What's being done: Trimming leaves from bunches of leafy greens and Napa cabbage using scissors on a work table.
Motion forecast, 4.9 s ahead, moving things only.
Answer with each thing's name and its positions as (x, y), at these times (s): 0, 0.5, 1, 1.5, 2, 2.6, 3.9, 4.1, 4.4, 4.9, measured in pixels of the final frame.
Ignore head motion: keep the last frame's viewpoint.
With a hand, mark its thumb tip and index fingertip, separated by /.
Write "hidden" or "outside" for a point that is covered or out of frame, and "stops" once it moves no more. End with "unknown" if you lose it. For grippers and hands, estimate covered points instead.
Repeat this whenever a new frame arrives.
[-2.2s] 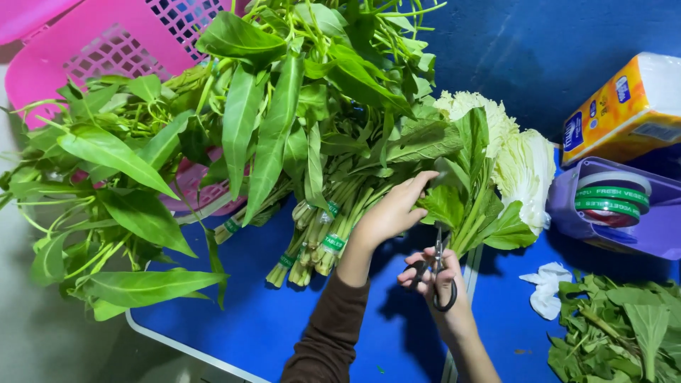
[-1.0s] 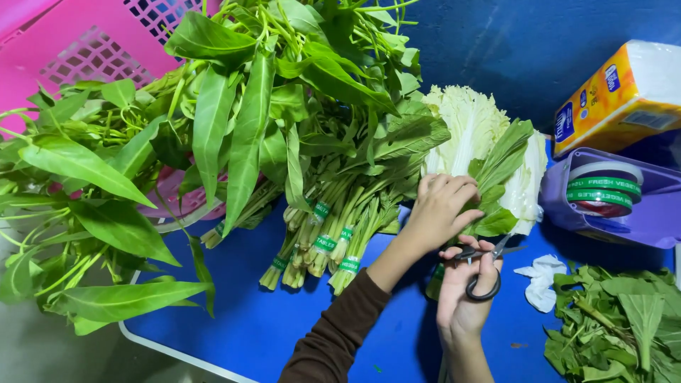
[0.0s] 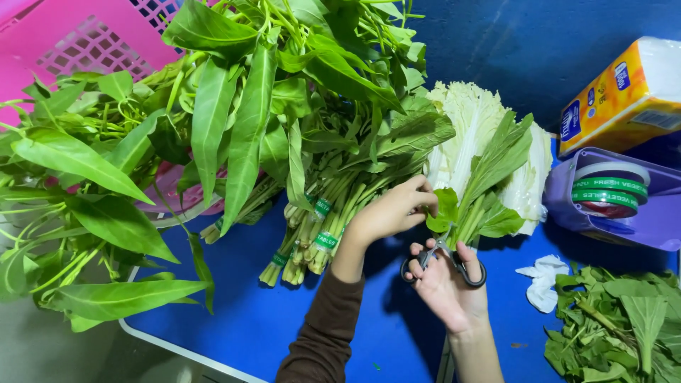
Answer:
black-handled scissors: (444, 253) (440, 254) (443, 253) (448, 250) (463, 251) (648, 333) (541, 306) (545, 297) (579, 277) (478, 224)
taped bunch of leafy greens: (476, 200) (475, 200) (476, 200) (477, 200) (476, 200) (476, 209) (527, 240) (525, 264) (509, 194) (451, 193)
left hand: (422, 215)/(432, 217) (421, 223)/(431, 225) (420, 227)/(430, 229) (423, 236)/(433, 239) (422, 223)/(437, 224) (435, 210)/(440, 203) (469, 237)/(469, 215) (488, 255)/(508, 236) (485, 224)/(484, 206) (478, 227)/(452, 197)
right hand: (458, 241)/(432, 245) (448, 239)/(430, 232) (457, 237)/(433, 226) (466, 234)/(437, 220) (486, 245)/(453, 234) (664, 334)/outside (564, 293)/(533, 282) (562, 291)/(529, 232) (587, 270)/(601, 226) (460, 213)/(479, 201)

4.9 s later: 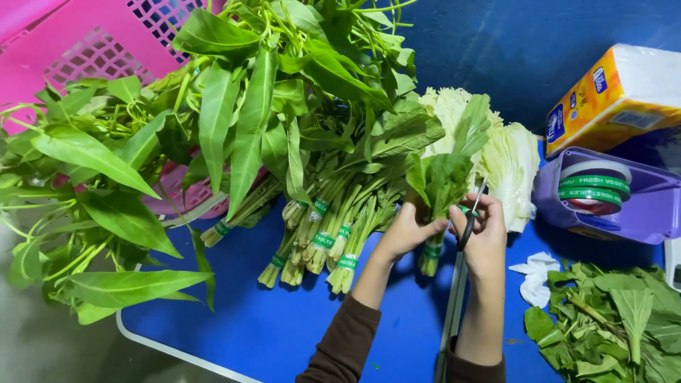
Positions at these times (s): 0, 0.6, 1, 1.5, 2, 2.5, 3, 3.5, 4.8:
black-handled scissors: (470, 218) (476, 220) (474, 220) (490, 225) (495, 225) (482, 225) (476, 228) (502, 228) (479, 240)
taped bunch of leafy greens: (444, 188) (443, 202) (442, 215) (450, 211) (453, 211) (454, 207) (451, 209) (453, 212) (444, 220)
left hand: (470, 219)/(445, 193) (450, 222)/(442, 207) (444, 226)/(438, 216) (427, 227)/(433, 187) (434, 220)/(437, 186) (447, 221)/(443, 183) (462, 241)/(454, 202) (447, 236)/(451, 226) (442, 232)/(441, 200)
right hand: (454, 208)/(471, 196) (454, 211)/(476, 202) (456, 218)/(471, 207) (474, 220)/(496, 207) (475, 222)/(495, 215) (456, 223)/(482, 214) (445, 236)/(469, 218) (479, 228)/(497, 220) (448, 250)/(470, 236)

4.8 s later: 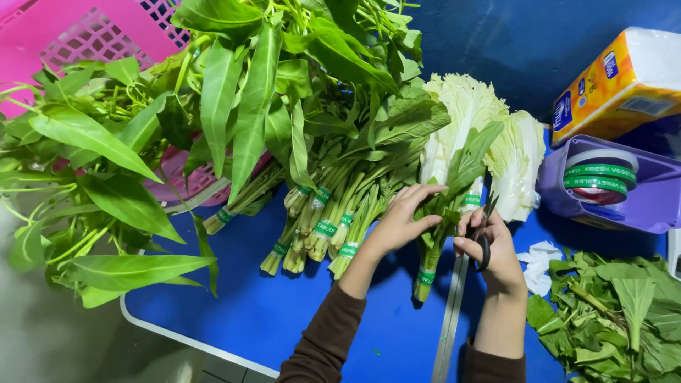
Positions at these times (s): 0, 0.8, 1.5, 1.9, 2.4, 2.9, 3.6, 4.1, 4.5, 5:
black-handled scissors: (483, 229) (473, 228) (485, 226) (482, 225) (468, 256) (457, 250) (463, 248) (570, 243) (476, 230) (490, 224)
left hand: (446, 220)/(446, 188) (435, 213)/(436, 214) (439, 224)/(434, 219) (438, 230)/(434, 225) (433, 223)/(432, 222) (435, 228)/(433, 224) (433, 227)/(432, 226) (437, 227)/(434, 227) (447, 232)/(442, 228) (434, 222)/(431, 195)
right hand: (452, 239)/(474, 224) (446, 231)/(464, 217) (460, 220)/(479, 214) (457, 220)/(474, 215) (451, 278)/(467, 257) (435, 270)/(451, 251) (442, 260)/(463, 251) (609, 243)/(565, 226) (447, 225)/(467, 218) (470, 228)/(481, 221)

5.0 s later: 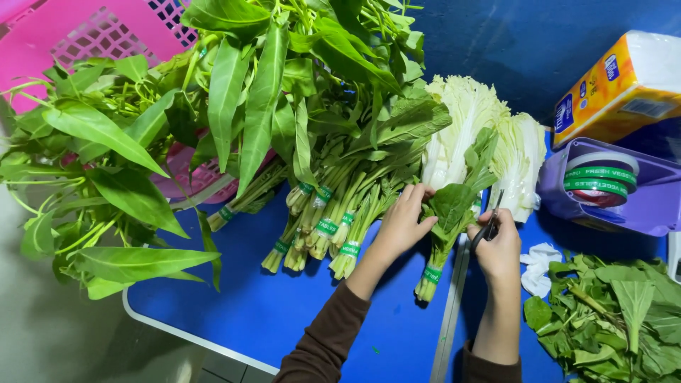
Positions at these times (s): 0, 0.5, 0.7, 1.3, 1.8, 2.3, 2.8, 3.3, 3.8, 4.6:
black-handled scissors: (491, 223) (474, 237) (470, 240) (496, 223) (488, 226) (487, 221) (448, 236) (464, 239) (454, 241) (461, 252)
left hand: (435, 221)/(433, 194) (440, 208)/(428, 198) (437, 212)/(428, 206) (419, 200)/(418, 198) (415, 198)/(412, 170) (409, 202)/(423, 181) (409, 211)/(435, 196) (415, 204)/(426, 200) (412, 210)/(441, 199) (404, 223)/(437, 224)
right hand: (470, 228)/(482, 221) (453, 242)/(461, 231) (451, 242)/(459, 234) (477, 224)/(488, 218) (466, 218)/(477, 215) (468, 227)/(503, 203) (444, 257)/(447, 237) (458, 253)/(466, 238) (452, 259)/(451, 236) (460, 275)/(455, 246)

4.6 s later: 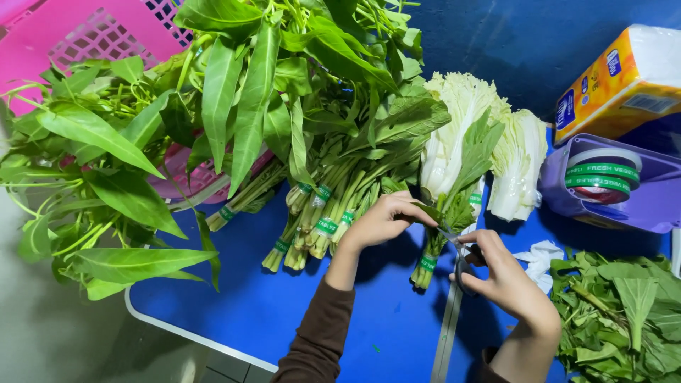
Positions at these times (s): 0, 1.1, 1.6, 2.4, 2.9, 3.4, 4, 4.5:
black-handled scissors: (460, 251) (453, 238) (490, 215) (459, 210) (459, 208) (465, 215) (455, 211) (465, 216)
left hand: (402, 222)/(435, 223) (399, 215)/(435, 205) (395, 217)/(434, 211) (393, 216)/(431, 207) (394, 214)/(430, 205) (395, 213)/(430, 203) (392, 211)/(425, 201) (394, 210)/(427, 198)
right hand: (459, 274)/(454, 245) (450, 260)/(449, 230) (498, 234)/(479, 206) (478, 216)/(447, 213) (471, 215)/(449, 209) (480, 227)/(449, 209) (463, 218)/(439, 205) (473, 225)/(446, 207)

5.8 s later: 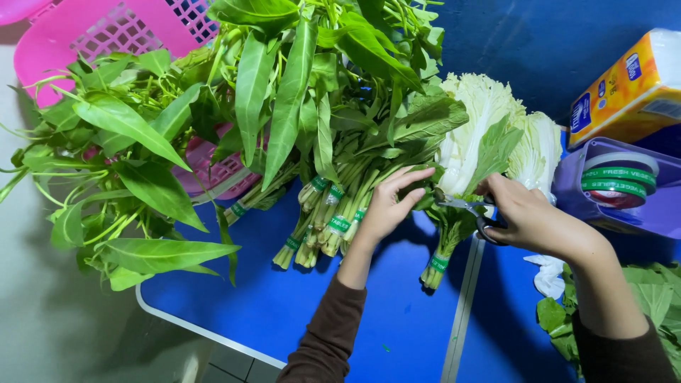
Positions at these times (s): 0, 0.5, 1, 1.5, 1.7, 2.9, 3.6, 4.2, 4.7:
black-handled scissors: (473, 211) (442, 230) (567, 262) (589, 297) (561, 291) (536, 281) (533, 278) (552, 241) (558, 227)
taped bunch of leafy greens: (463, 205) (461, 204) (462, 205) (478, 202) (474, 207) (466, 195) (459, 212) stops
left hand: (422, 191)/(431, 171) (421, 193)/(427, 167) (451, 202)/(461, 178) (523, 249)/(515, 234) (471, 248)/(441, 240) (452, 252)/(435, 220) (449, 262)/(439, 233) (436, 241)/(425, 218) (471, 206)/(450, 184)
right hand: (485, 231)/(481, 204) (442, 252)/(457, 226) (534, 261)/(606, 255) (554, 299)/(623, 287) (537, 297)/(584, 279) (514, 282)/(556, 268) (512, 280)/(550, 263) (532, 246)/(569, 221) (540, 231)/(572, 205)

